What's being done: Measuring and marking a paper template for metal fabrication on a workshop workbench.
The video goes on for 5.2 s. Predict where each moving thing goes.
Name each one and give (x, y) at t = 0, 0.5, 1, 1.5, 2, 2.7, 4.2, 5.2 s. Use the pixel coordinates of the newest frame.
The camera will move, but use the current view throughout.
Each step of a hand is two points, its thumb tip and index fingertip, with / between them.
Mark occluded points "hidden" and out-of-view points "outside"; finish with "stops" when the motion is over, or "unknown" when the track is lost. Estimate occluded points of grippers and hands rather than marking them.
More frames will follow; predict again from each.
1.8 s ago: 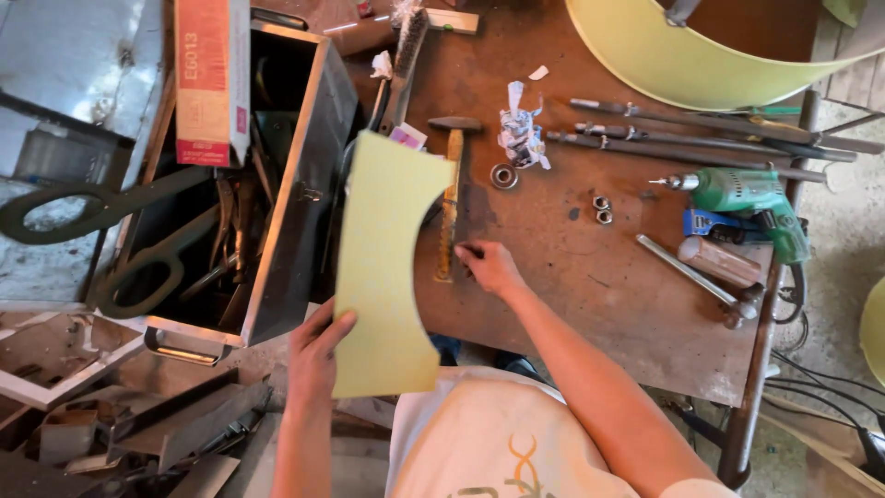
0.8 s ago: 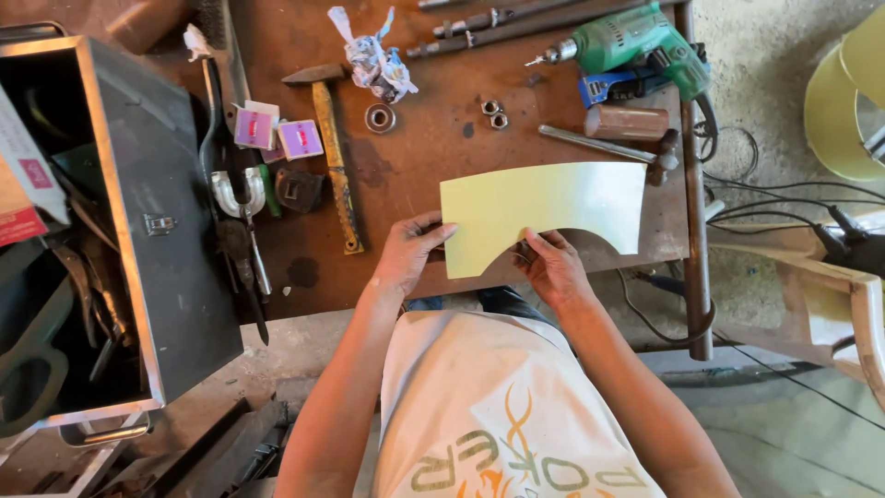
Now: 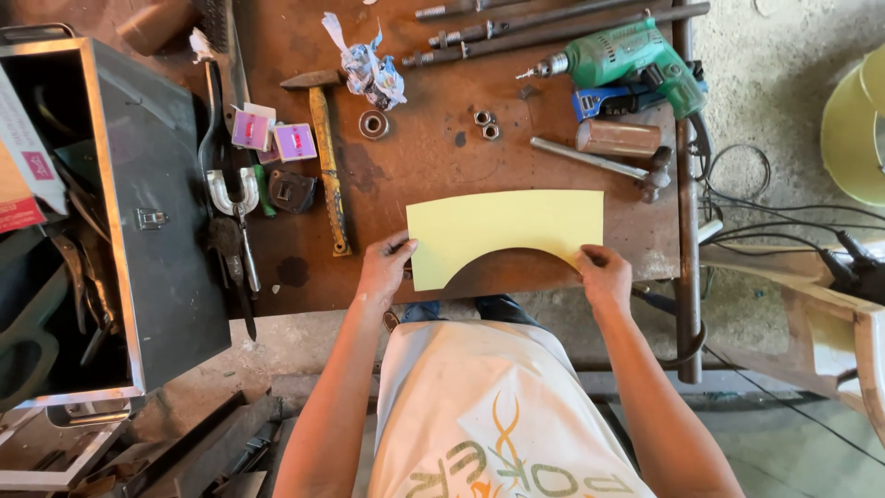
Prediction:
curved yellow and white sheet template: (507, 221) (504, 226) (494, 199) (485, 223) (485, 215) (482, 217) (489, 218) (362, 181)
metal try square: outside outside outside outside outside outside outside (525, 177)
left hand: (415, 242)/(419, 233) (410, 236)/(414, 226) (378, 210)/(384, 196) (386, 227)/(382, 213) (225, 257)/(218, 247) (83, 279)/(78, 278) outside (479, 317)/(501, 312)
right hand: (576, 258)/(579, 252) (597, 238)/(604, 233) (612, 215)/(607, 204) (574, 252)/(567, 247) (566, 260)/(565, 259) (568, 261)/(574, 268) (557, 277)/(572, 292) (566, 250)/(540, 245)

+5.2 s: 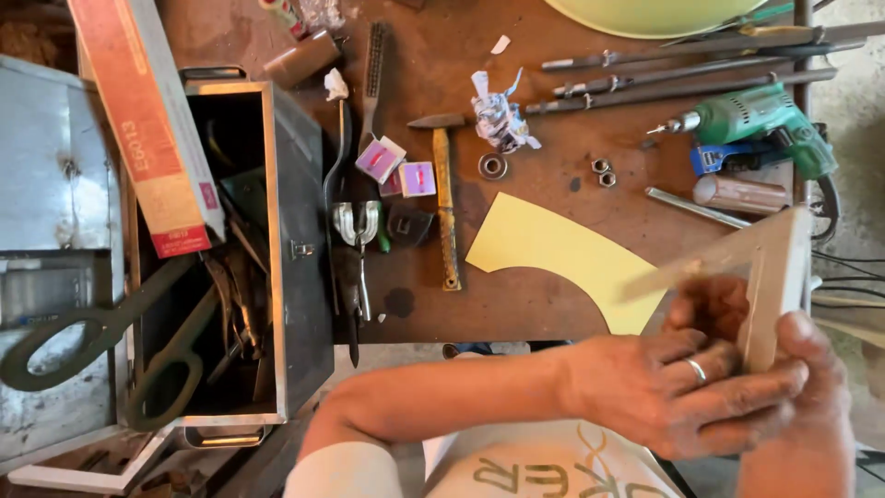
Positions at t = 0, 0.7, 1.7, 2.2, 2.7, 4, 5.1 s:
curved yellow and white sheet template: (574, 249) (573, 257) (599, 259) (616, 292) (611, 281) (606, 282) (588, 272)
metal try square: (747, 256) outside outside (713, 342) (647, 312) (641, 310) (616, 304)
left hand: (736, 405)/(776, 406) (649, 360)/(640, 291) (538, 236)/(539, 221) (590, 247)/(585, 222) (630, 302)/(596, 256) (629, 318)/(599, 256) (636, 320)/(606, 243)
right hand: (753, 321)/(702, 309) (849, 474)/(836, 431) outside (755, 402)/(728, 384) (660, 370)/(652, 356) (652, 368)/(645, 351) (621, 358)/(613, 342)

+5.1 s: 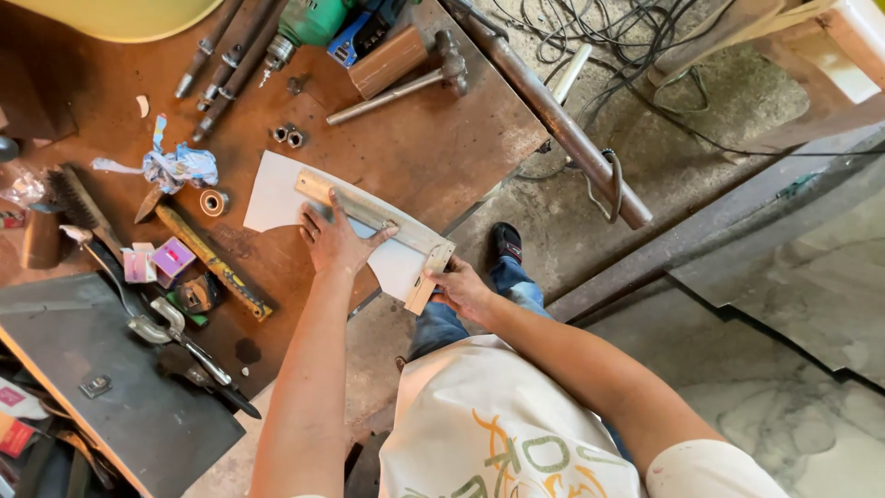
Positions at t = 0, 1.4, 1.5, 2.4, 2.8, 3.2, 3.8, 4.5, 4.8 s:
curved yellow and white sheet template: (353, 219) (331, 236) (333, 233) (339, 239) (334, 235) (330, 235) (327, 244) (319, 231) (326, 235)
metal try square: (390, 228) (365, 242) (366, 240) (370, 241) (365, 238) (360, 239) (357, 246) stops
small sheet-metal scrap scriber: hidden hidden hidden hidden hidden hidden (518, 255) (442, 244) (439, 288)
left hand: (398, 234)/(326, 191) (370, 252)/(308, 200) (371, 252)/(308, 200) (377, 249)/(312, 201) (373, 247)/(309, 198) (371, 254)/(306, 205) (369, 259)/(304, 208) stops
right hand: (426, 269)/(424, 256) (372, 333)/(372, 322) (374, 333)/(373, 326) (413, 222)/(417, 212) (420, 230)/(422, 213) (453, 223)/(455, 201) (539, 227)/(539, 226) (424, 260)/(432, 257) (422, 297)/(435, 299)

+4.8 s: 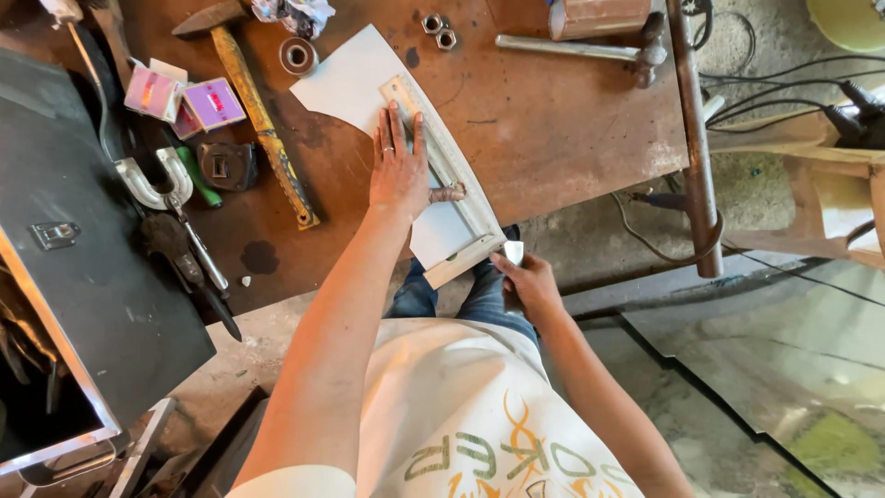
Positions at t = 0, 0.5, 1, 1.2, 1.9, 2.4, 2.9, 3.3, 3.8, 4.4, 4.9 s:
curved yellow and white sheet template: (426, 152) (428, 147) (413, 138) (406, 135) (408, 136) (411, 133) (409, 133) (409, 134) (411, 135) (445, 179) (449, 189)
metal try square: (456, 187) (459, 186) (454, 184) (452, 182) (455, 182) (457, 183) (455, 181) (456, 181) (457, 184) (478, 214) (463, 209)
small sheet-metal scrap scriber: (513, 257) (523, 258) (457, 104) (419, 79) (416, 87) (500, 222) (427, 84) (415, 75) (508, 232) (532, 268) (519, 268)
left hand: (462, 206)/(411, 112) (464, 204)/(411, 110) (455, 205)/(403, 104) (452, 203)/(402, 101) (445, 193)/(405, 100) (456, 201)/(403, 102) (454, 201)/(403, 101) (446, 192)/(405, 101) (459, 201)/(406, 102) (485, 226)/(428, 131) (458, 192)/(410, 131)
right hand: (493, 260)/(500, 267) (511, 253)/(512, 261) (454, 114)/(466, 123) (423, 86)/(437, 90) (421, 100)/(434, 95) (505, 237)/(517, 229) (427, 93)/(440, 97) (417, 83)/(429, 83) (510, 240)/(519, 231) (508, 268)/(513, 271) (494, 261)/(504, 255)

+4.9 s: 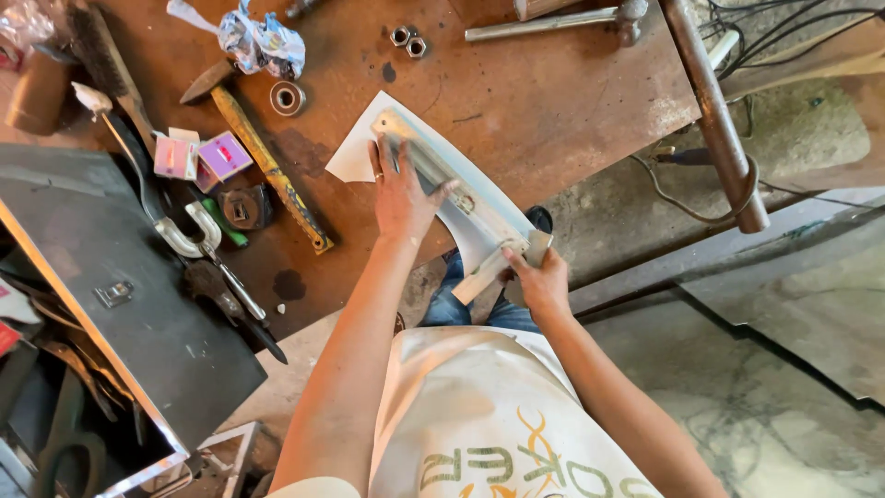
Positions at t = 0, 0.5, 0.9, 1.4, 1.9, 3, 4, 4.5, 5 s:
metal try square: (466, 205) (461, 189) (463, 186) (463, 184) (461, 184) (462, 183) (463, 181) (466, 183) (464, 173)
small sheet-metal scrap scriber: (534, 253) (532, 239) (532, 237) (533, 233) (531, 235) (533, 233) (535, 231) (527, 190) (449, 125)
left hand: (459, 188)/(401, 139) (454, 170)/(403, 119) (454, 164)/(400, 119) (453, 162)/(404, 114) (455, 161)/(405, 112) (464, 170)/(401, 112) (465, 169)/(402, 111) (465, 171)/(400, 113) (421, 162)/(399, 117)
right hand: (507, 251)/(517, 243) (505, 231)/(512, 237) (508, 226)/(512, 239) (509, 222)/(514, 224) (507, 226)/(510, 238) (508, 223)/(511, 228) (509, 223)/(514, 229) (522, 201)/(529, 211) (451, 137)/(466, 140)

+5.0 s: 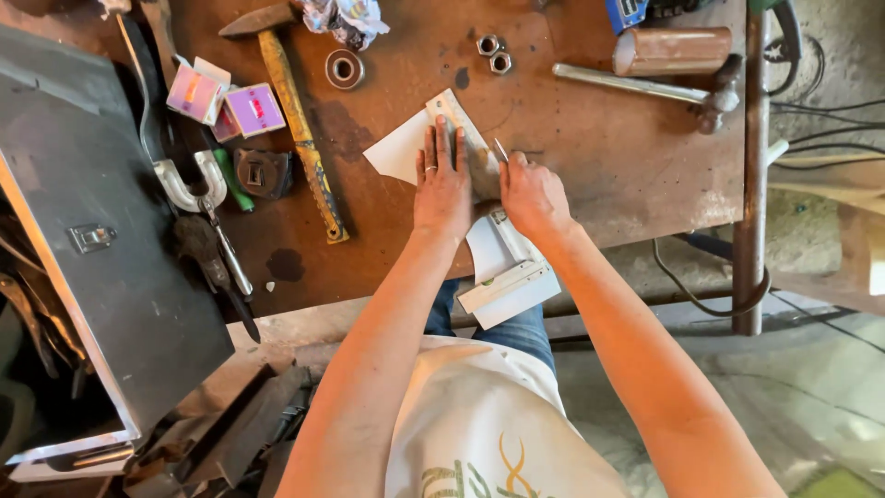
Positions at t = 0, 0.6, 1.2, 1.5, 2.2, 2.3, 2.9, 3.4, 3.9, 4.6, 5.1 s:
curved yellow and white sheet template: (477, 201) (475, 195) (476, 194) (479, 200) (486, 223) (491, 221) (499, 221) (458, 173) (448, 174) (397, 203) (396, 215)
metal try square: (498, 201) (498, 206) (499, 204) (502, 202) (500, 216) (505, 211) (553, 170) (593, 139) stops
small sheet-metal scrap scriber: (501, 151) (485, 139) (480, 128) (527, 208) (536, 289) (516, 300) (588, 241) (613, 153) (618, 179) stops
rusty tin snips: hidden hidden hidden hidden hidden hidden hidden hidden hidden (28, 268) outside
left hand: (460, 178)/(453, 127) (466, 181)/(455, 129) (486, 202)/(454, 130) (477, 197)/(450, 122) (509, 217)/(452, 129) (512, 215)/(453, 128) (513, 173)/(444, 123) (446, 126)/(393, 87) (429, 252)/(418, 258) (44, 227)/(59, 246) outside
right hand: (503, 167)/(515, 173) (488, 154)/(504, 160) (484, 145)/(498, 152) (529, 221)/(544, 228) (532, 300)/(537, 302) (527, 294)/(528, 295) (599, 226)/(594, 227) (633, 159)/(648, 160) (660, 116)/(672, 106) (424, 264)/(437, 256) (439, 313)/(451, 305)

